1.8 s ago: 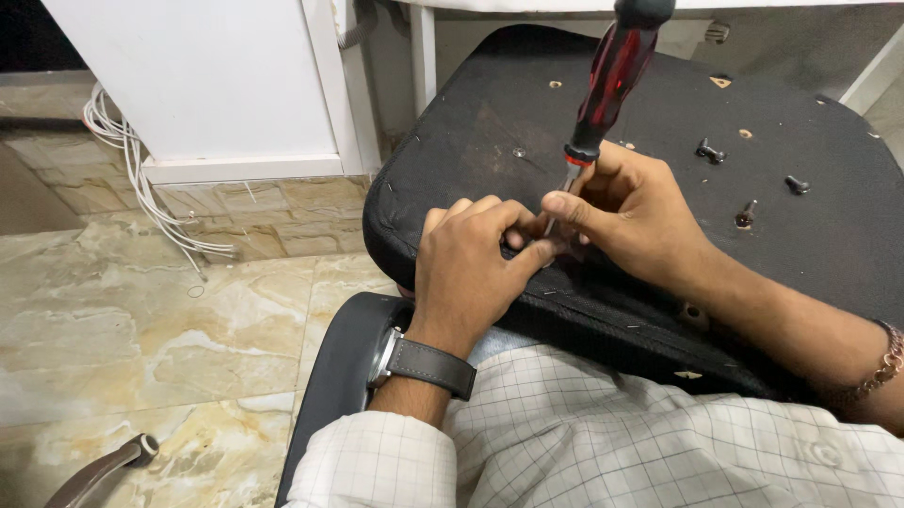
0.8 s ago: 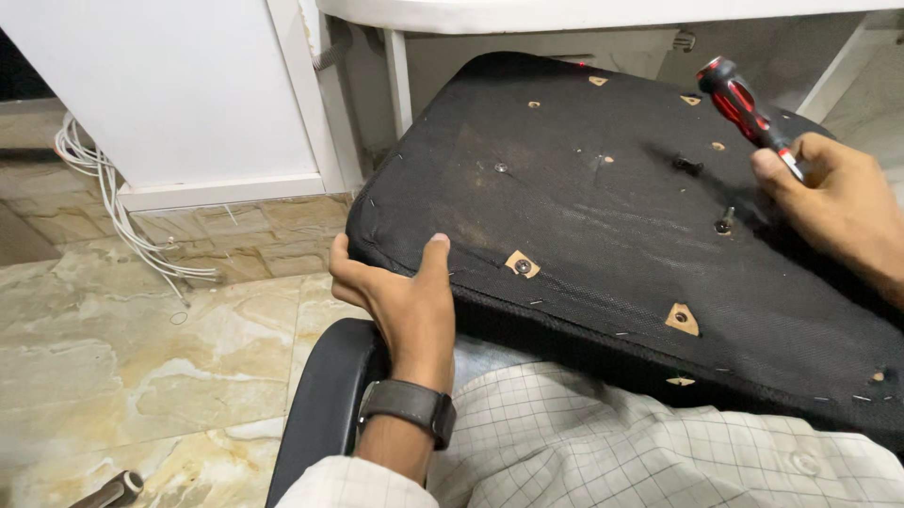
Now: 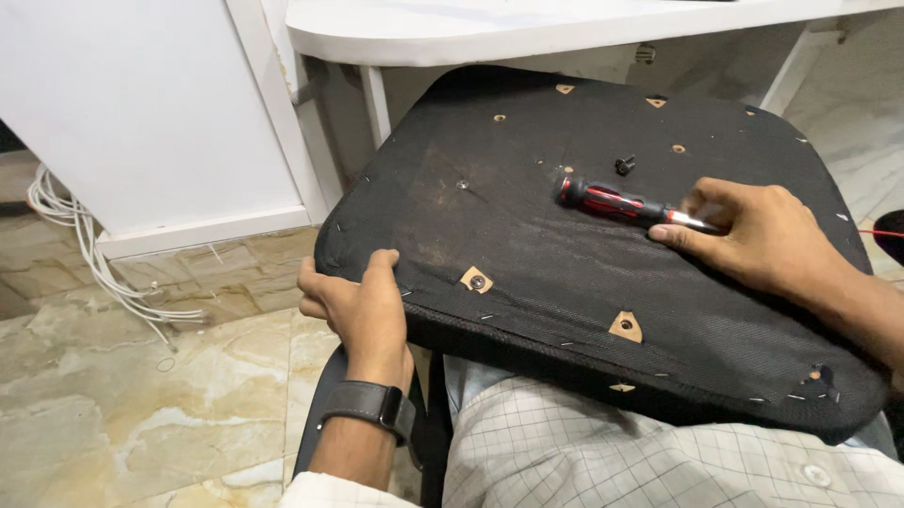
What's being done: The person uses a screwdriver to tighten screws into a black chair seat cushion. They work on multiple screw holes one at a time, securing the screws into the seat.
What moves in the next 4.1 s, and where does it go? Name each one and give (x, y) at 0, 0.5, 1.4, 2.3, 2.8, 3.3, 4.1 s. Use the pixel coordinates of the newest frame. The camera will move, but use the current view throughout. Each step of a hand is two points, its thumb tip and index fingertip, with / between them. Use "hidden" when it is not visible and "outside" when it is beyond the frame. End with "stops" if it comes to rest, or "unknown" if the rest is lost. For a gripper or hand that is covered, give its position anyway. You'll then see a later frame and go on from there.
red and black screwdriver: (643, 212) (638, 222) (587, 228) (698, 157) (729, 173) (757, 182) (705, 159)
black chair seat cushion: (586, 233) (559, 235) stops
left hand: (392, 255)/(308, 263) (429, 248)/(396, 210) (669, 268)/(658, 263) (616, 312)/(604, 301) (627, 333)/(601, 323) (629, 330)/(606, 320) (638, 322)/(603, 320)
right hand: (659, 239)/(690, 224) (661, 249)/(697, 244) (662, 225)/(662, 242) (694, 201)/(687, 226) (691, 236)/(663, 274) (688, 242)/(657, 274) (654, 243)/(634, 271)

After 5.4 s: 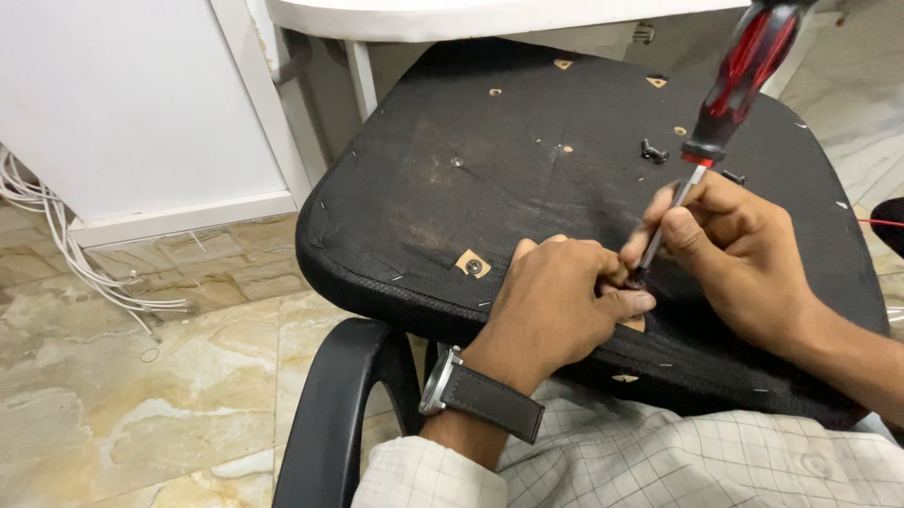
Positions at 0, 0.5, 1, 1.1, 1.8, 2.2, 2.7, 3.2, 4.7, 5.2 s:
red and black screwdriver: (710, 137) (680, 145) (701, 145) (695, 141) (721, 148) (715, 148) (728, 149) (744, 159) (751, 153) (745, 147)
left hand: (654, 307)/(626, 310) (636, 328)/(623, 305) (631, 312)/(612, 300) (632, 311)/(618, 298) (631, 318)/(610, 300) (635, 315)/(614, 298) (636, 315)/(613, 298) (639, 312)/(604, 312) (632, 325)/(618, 303) (636, 320)/(615, 304)
right hand: (670, 218)/(648, 220) (656, 232)/(635, 231) (657, 234)/(648, 228) (656, 232)/(647, 226) (664, 236)/(650, 230) (668, 234)/(646, 226) (664, 233)/(658, 215) (663, 218)/(661, 220) (692, 206)/(681, 210) (690, 205)/(679, 212)

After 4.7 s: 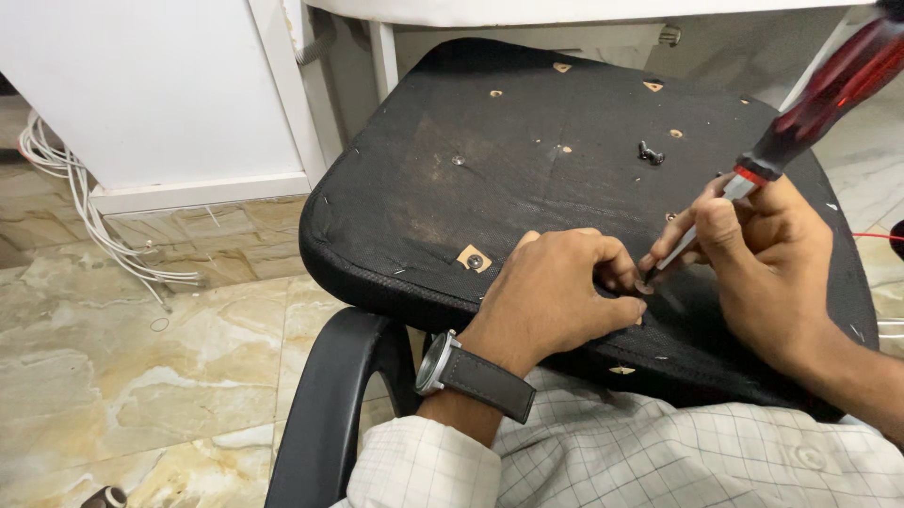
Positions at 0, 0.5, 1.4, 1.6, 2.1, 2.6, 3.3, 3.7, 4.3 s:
red and black screwdriver: (773, 148) (767, 141) (741, 139) (730, 134) (747, 144) (748, 147) (753, 164) (716, 144) (716, 147)
left hand: (641, 317)/(627, 295) (645, 312)/(624, 296) (649, 310)/(622, 295) stops
right hand: (709, 200)/(697, 204) (706, 199)/(694, 206) (688, 211)/(665, 210) (677, 212)/(663, 214) (697, 219)/(667, 214) (688, 225)/(678, 222) (686, 244)/(675, 237) (672, 239)/(669, 242) (675, 241)/(661, 236)

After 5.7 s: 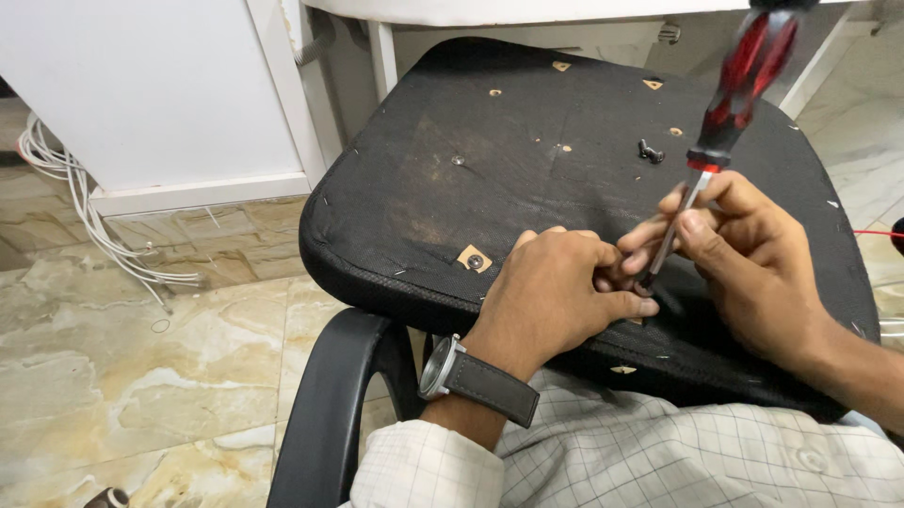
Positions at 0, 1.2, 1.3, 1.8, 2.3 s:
red and black screwdriver: (716, 137) (765, 163) (756, 161) (727, 152) (746, 148)
right hand: (687, 221)/(668, 210) (686, 231)/(675, 220) (691, 231)/(664, 222) (679, 237)/(671, 231) (681, 229)/(676, 214)

